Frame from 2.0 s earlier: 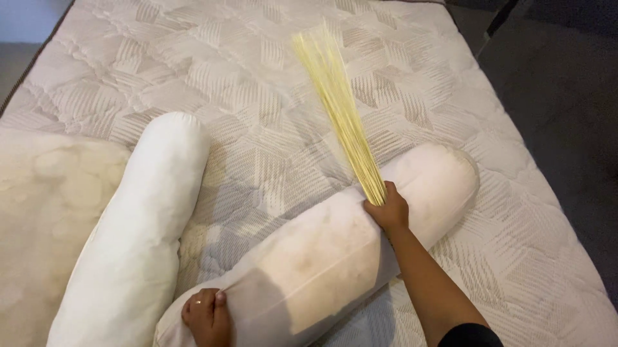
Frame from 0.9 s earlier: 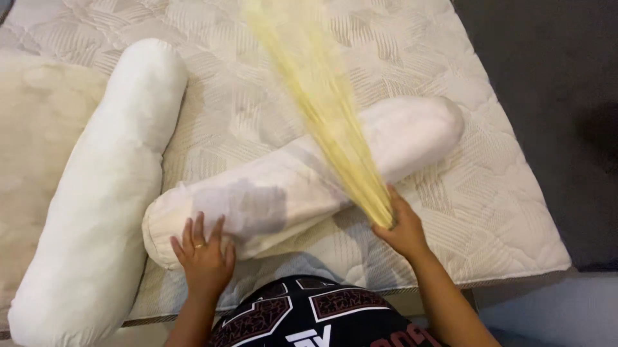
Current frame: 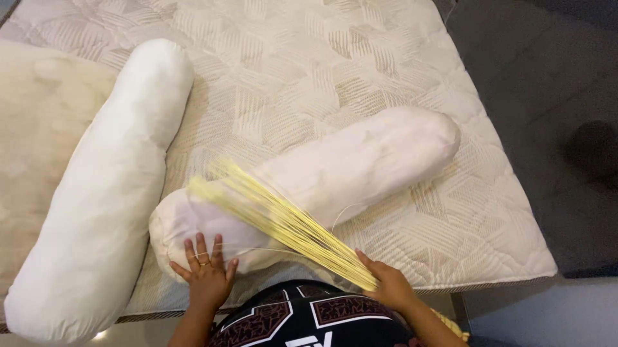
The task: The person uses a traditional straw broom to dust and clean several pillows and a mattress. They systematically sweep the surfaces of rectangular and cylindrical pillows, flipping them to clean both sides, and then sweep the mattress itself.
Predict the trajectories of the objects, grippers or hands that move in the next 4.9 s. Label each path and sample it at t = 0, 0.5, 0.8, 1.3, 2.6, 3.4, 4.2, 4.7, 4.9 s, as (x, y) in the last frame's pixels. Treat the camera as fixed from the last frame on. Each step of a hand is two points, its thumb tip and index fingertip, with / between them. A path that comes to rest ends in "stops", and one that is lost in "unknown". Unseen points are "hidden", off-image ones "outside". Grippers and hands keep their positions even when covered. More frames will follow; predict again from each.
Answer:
yellow straw broom: (317, 246) (463, 155) (344, 224) (315, 223) (436, 181) (436, 181) (436, 181) (429, 185) (430, 192)
pale pink bolster pillow: (309, 183) (309, 186) (312, 186) (318, 189) (327, 188) (297, 181) (176, 146) (108, 126) (108, 126)
left hand: (237, 261)/(217, 235) (212, 228)/(202, 226) (227, 244)/(211, 224) (239, 268)/(225, 244) (212, 257)/(178, 238) (205, 229)/(208, 213) unknown
right hand: (370, 288)/(364, 243) (430, 225)/(464, 192) (387, 258)/(392, 234) (366, 274)/(369, 241) (395, 203)/(407, 206) (345, 186)/(342, 188) (168, 206)/(164, 188) (384, 217)/(410, 211) (386, 224)/(415, 217)

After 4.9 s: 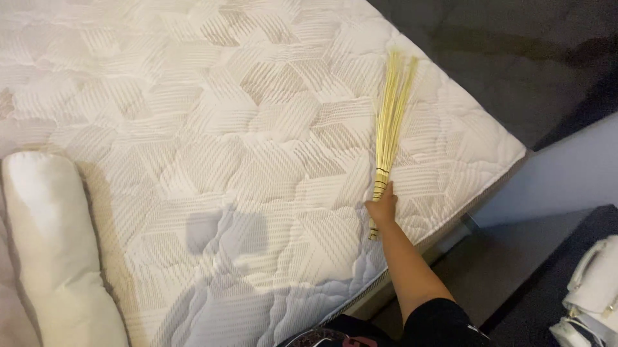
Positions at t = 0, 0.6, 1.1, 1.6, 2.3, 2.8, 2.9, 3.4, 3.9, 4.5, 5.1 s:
yellow straw broom: (386, 149) (226, 303) (364, 267) (454, 306) (448, 301) (434, 295) (421, 271) (424, 293) (316, 210) (381, 212) (331, 172)
right hand: (365, 205)/(387, 182) outside/(291, 330) (338, 340)/(352, 326) (412, 340)/(422, 332) (414, 329)/(416, 321) (399, 317)/(395, 311) (390, 315)/(388, 309) (393, 324)/(392, 317) (340, 305)/(351, 276) (367, 249)/(363, 245) (340, 211)/(337, 204)

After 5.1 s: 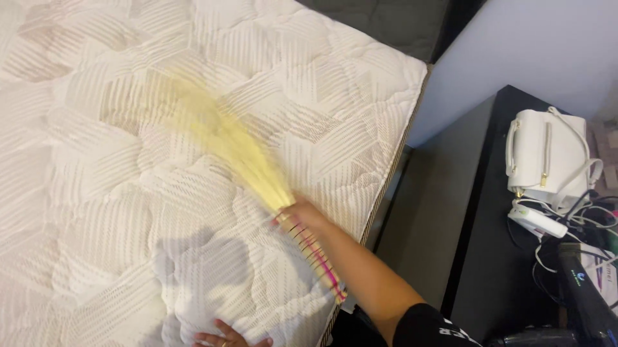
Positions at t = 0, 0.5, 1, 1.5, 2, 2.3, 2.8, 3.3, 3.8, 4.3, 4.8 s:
yellow straw broom: (259, 173) (350, 159) (435, 133) (269, 179) (275, 221) outside outside outside (407, 273) (405, 286) outside
right hand: (288, 210)/(282, 203) (341, 204)/(352, 187) (398, 182)/(414, 164) (334, 206)/(318, 191) (363, 236)/(346, 223) (381, 341)/outside outside outside (424, 273)/(410, 260) (417, 294)/(429, 285) outside

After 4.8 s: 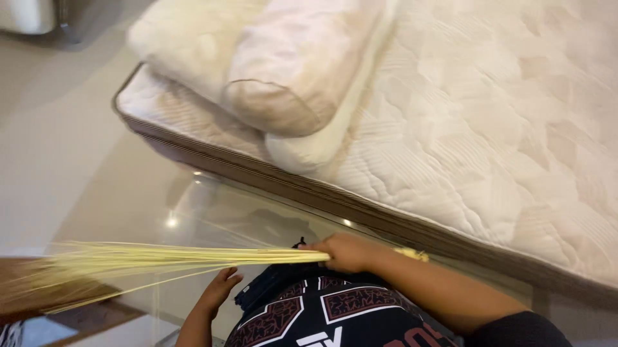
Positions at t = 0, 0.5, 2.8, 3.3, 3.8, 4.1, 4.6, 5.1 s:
yellow straw broom: (241, 256) (238, 113) outside outside outside outside outside outside
left hand: (240, 276)/(235, 270) (223, 269)/(224, 257) (50, 76)/(59, 66) (69, 17)/(81, 16) outside outside outside outside
right hand: (323, 264)/(300, 248) (256, 164)/(259, 138) (106, 4)/(137, 12) outside outside outside outside outside

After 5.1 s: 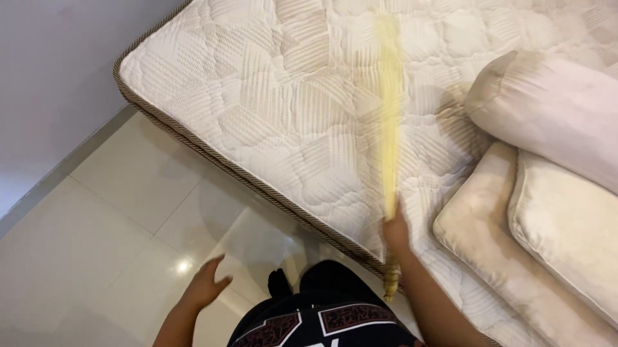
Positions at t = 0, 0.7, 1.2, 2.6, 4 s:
yellow straw broom: (390, 164) (404, 102) (269, 72) (338, 20) (210, 144)
left hand: (230, 278)/(222, 257) (250, 155)/(227, 128) (262, 145)/(224, 121) (263, 155)/(224, 135) (214, 192)/(222, 167)
right hand: (386, 219)/(400, 194) (385, 151)/(403, 136) (318, 121)/(313, 108) (339, 51)/(347, 36) (242, 185)/(246, 177)

